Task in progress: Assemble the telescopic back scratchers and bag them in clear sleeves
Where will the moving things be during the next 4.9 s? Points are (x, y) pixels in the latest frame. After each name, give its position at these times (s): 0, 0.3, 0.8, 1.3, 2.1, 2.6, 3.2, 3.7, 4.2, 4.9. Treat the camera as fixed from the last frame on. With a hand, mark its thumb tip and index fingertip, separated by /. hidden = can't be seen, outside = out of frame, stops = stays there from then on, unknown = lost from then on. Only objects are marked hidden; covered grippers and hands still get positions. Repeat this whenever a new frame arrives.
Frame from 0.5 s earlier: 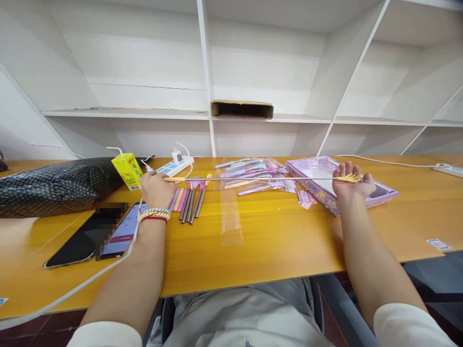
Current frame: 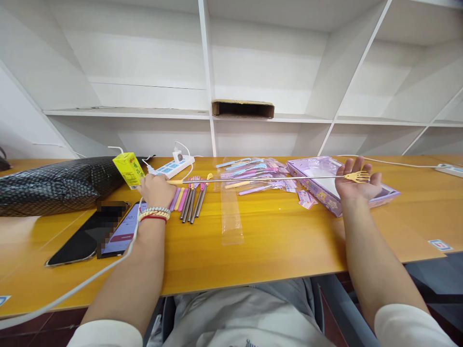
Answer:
telescopic back scratcher with yellow claw: (268, 179) (269, 180) (267, 180) (268, 180) (258, 194) (258, 195) (262, 190) (274, 190) (279, 195) (258, 173)
yellow handle grip: (174, 182) (176, 184) (173, 183) (179, 185) (242, 197) (241, 200) (245, 196) (253, 199) (254, 203) (245, 189)
left hand: (170, 184)/(170, 182) (172, 187)/(172, 187) (171, 188)/(168, 187) (179, 190)/(174, 191) (232, 201)/(228, 203) (232, 205)/(229, 207) (245, 199)/(241, 198) (253, 201)/(251, 202) (264, 207)/(252, 209) (246, 195)/(246, 191)
right hand: (381, 173)/(369, 167) (370, 171)/(370, 168) (389, 172)/(369, 168) (380, 167)/(360, 171) (281, 174)/(272, 183) (279, 179)/(269, 173) (271, 186)/(273, 179) (259, 197)/(255, 196) (257, 195)/(266, 210) (244, 180)/(249, 185)

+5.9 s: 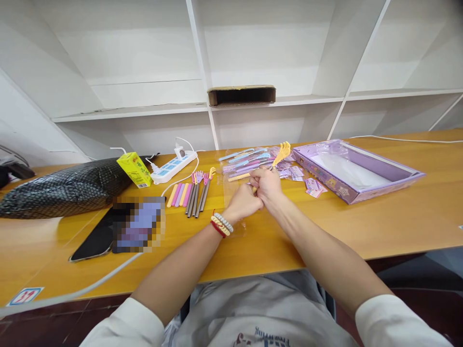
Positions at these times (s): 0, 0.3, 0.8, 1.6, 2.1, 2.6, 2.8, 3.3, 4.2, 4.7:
telescopic back scratcher with yellow claw: (272, 169) (271, 167) (285, 168) (269, 166) (280, 168) (285, 166) (286, 167) (285, 167) (280, 170) (279, 172)
left hand: (260, 205)/(257, 202) (260, 214)/(248, 202) (249, 190)/(250, 191) (255, 194)/(259, 187) (267, 202)/(264, 187) (261, 193)/(254, 186) (264, 193)/(253, 185) (262, 195)/(251, 188) (263, 197)/(250, 190) (259, 197)/(249, 189)
right hand: (251, 175)/(268, 178) (249, 176)/(270, 179) (255, 170)/(278, 179) (254, 166)/(259, 172) (257, 161)/(272, 175) (258, 165)/(277, 174) (258, 167)/(278, 174) (259, 167)/(278, 175) (258, 167)/(274, 175) (257, 167)/(274, 177)

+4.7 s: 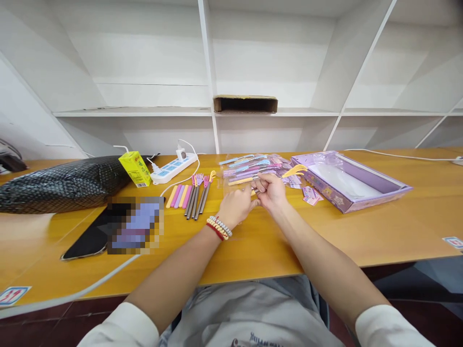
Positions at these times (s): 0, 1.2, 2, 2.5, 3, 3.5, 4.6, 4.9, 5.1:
telescopic back scratcher with yellow claw: (279, 178) (282, 181) (285, 188) (270, 191) (253, 175) (203, 187) stops
yellow handle grip: (251, 194) (180, 175) (172, 188) (167, 195) stops
left hand: (259, 201)/(249, 194) (190, 173)/(188, 173) (178, 187)/(176, 189) (252, 193)/(248, 190) (247, 191)/(246, 195) (205, 187)/(198, 190) (211, 191)/(208, 186) stops
right hand: (259, 173)/(274, 183) (280, 171)/(278, 174) (279, 174)/(278, 179) (269, 180)/(271, 186) (267, 179)/(265, 185) (263, 186)/(265, 194) (262, 198)/(263, 201) stops

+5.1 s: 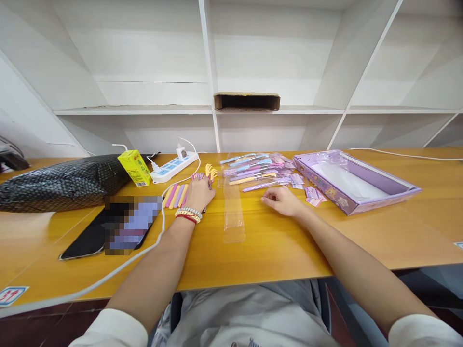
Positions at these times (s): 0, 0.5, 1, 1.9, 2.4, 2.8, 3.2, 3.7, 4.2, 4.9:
clear plastic sleeve: (234, 209) (234, 209) (234, 209) (234, 209) (234, 209) (240, 211) (257, 209) (271, 273) (265, 275) (258, 273)
small purple label card: hidden hidden hidden hidden hidden hidden (266, 173) (261, 203) (256, 205) (259, 207)
left hand: (211, 189)/(210, 186) (213, 190)/(207, 189) (212, 189)/(204, 186) (213, 189)/(205, 183) (232, 191)/(224, 192) (236, 198)/(228, 204) (258, 206)/(252, 209) (261, 210)/(262, 208) (258, 212)/(259, 211) (258, 212)/(256, 214)
right hand: (262, 200)/(265, 203) (263, 201)/(264, 204) (263, 202)/(265, 205) (263, 202)/(264, 204) (263, 202)/(265, 204) (262, 202)/(264, 205) (271, 179)/(268, 179) (258, 196)/(261, 203) (268, 197)/(264, 199) (262, 202)/(264, 203)

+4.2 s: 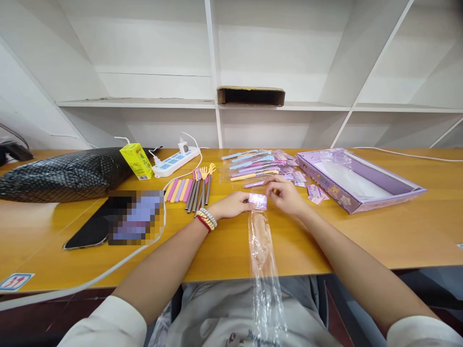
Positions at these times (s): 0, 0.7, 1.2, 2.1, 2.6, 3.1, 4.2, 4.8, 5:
clear plastic sleeve: (265, 270) (258, 268) (266, 268) (254, 266) (264, 265) (269, 260) (336, 156) (331, 160) (331, 160)
small purple label card: (258, 201) (260, 203) (258, 201) (273, 182) (316, 188) stops
right hand: (270, 194)/(266, 196) (263, 199)/(266, 200) (272, 203)/(272, 202) (279, 179)/(280, 183) (311, 174)/(318, 178) (260, 197)/(261, 196) (333, 165)/(350, 152) (324, 168)/(330, 170) (312, 177)/(314, 177)

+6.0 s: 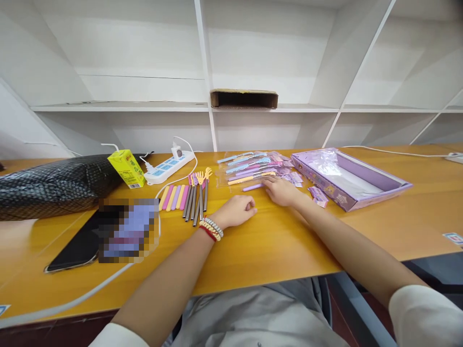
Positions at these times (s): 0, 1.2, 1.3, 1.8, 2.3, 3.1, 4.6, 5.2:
telescopic back scratcher with purple claw: (263, 185) (267, 193) (267, 192) (269, 192) (269, 191) (260, 188) (239, 174) (256, 191)
clear plastic sleeve with purple label: (267, 185) (268, 192) (269, 192) (270, 192) (270, 192) (265, 188) (259, 197) (261, 197)
left hand: (256, 210)/(254, 210) (246, 203)/(241, 202) (247, 202)/(242, 201) (252, 199)/(249, 197) (248, 200)/(245, 202) (240, 193)/(238, 194) (199, 163)/(206, 169) (234, 183)/(228, 180)
right hand: (269, 189)/(262, 184) (269, 190)/(265, 190) (269, 189)/(266, 188) (273, 194)/(266, 188) (284, 191)/(274, 181) (286, 188)/(277, 179) (283, 195)/(270, 178) (277, 194)/(276, 191)

